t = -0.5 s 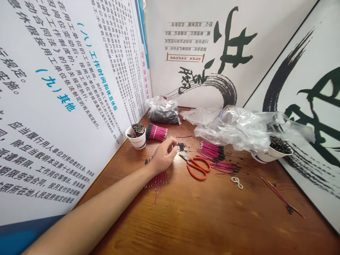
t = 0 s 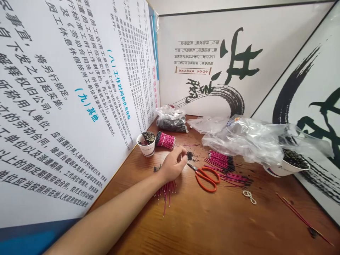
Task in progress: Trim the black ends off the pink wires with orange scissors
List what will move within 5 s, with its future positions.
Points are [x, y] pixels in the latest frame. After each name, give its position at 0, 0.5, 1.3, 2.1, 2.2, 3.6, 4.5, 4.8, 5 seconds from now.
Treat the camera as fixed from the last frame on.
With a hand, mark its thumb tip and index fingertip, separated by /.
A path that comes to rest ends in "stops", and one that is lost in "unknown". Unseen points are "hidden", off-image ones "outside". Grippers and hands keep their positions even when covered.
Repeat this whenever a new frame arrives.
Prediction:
orange-handled scissors: [202, 175] [202, 175] [198, 168] stops

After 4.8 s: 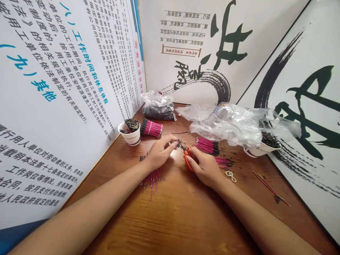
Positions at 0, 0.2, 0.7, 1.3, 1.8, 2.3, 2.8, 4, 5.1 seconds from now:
right hand: [186, 156]/[189, 160] [186, 156]/[189, 159] [186, 157]/[188, 159] [186, 157]/[189, 158] [186, 156]/[189, 160] [186, 156]/[188, 158] [186, 156]/[189, 160] [187, 156]/[191, 153] [187, 159]/[185, 151]

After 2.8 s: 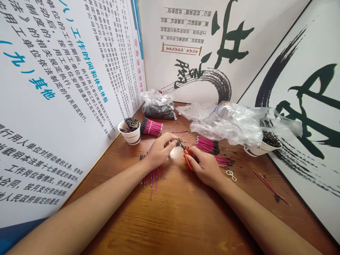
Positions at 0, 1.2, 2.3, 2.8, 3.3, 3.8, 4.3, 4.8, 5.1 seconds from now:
left hand: [177, 141]/[178, 144] [179, 143]/[177, 144] [173, 143]/[175, 150] [173, 142]/[174, 149] [174, 143]/[175, 150] [174, 142]/[174, 146] [172, 138]/[168, 148] stops
right hand: [186, 155]/[189, 159] [187, 155]/[191, 152] [187, 158]/[185, 150] [187, 158]/[185, 150] [186, 159]/[183, 151] [186, 158]/[183, 151] [187, 157]/[183, 148] [185, 160]/[180, 152] [184, 160]/[180, 152]

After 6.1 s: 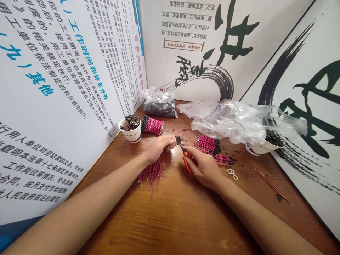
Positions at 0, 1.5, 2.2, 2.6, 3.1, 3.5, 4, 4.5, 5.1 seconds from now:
orange-handled scissors: [185, 155] [185, 155] [185, 156] [186, 155] [185, 156] [186, 155] [191, 151] stops
left hand: [176, 139]/[170, 147] [176, 139]/[169, 146] [176, 140]/[170, 147] [176, 140]/[170, 148] [176, 140]/[170, 147] [176, 140]/[170, 147] [181, 143]/[180, 147] [175, 138]/[177, 139] [175, 138]/[177, 138]
right hand: [186, 158]/[181, 150] [186, 158]/[182, 150] [185, 158]/[180, 150] [186, 157]/[181, 149] [185, 159]/[181, 151] [187, 157]/[182, 150] [190, 153]/[189, 144] [190, 154]/[189, 147] [189, 154]/[187, 148]

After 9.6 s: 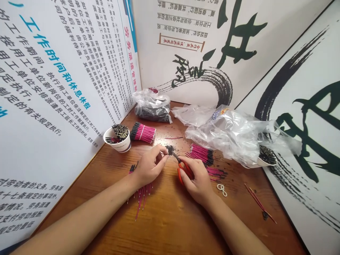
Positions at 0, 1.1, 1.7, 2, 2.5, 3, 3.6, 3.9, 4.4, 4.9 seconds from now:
orange-handled scissors: [181, 166] [183, 173] [179, 173] stops
right hand: [181, 169]/[177, 159] [182, 175]/[184, 166] [177, 177]/[177, 166] [177, 177]/[177, 165] [180, 176]/[179, 165] [178, 178]/[177, 165] [179, 176]/[178, 165] stops

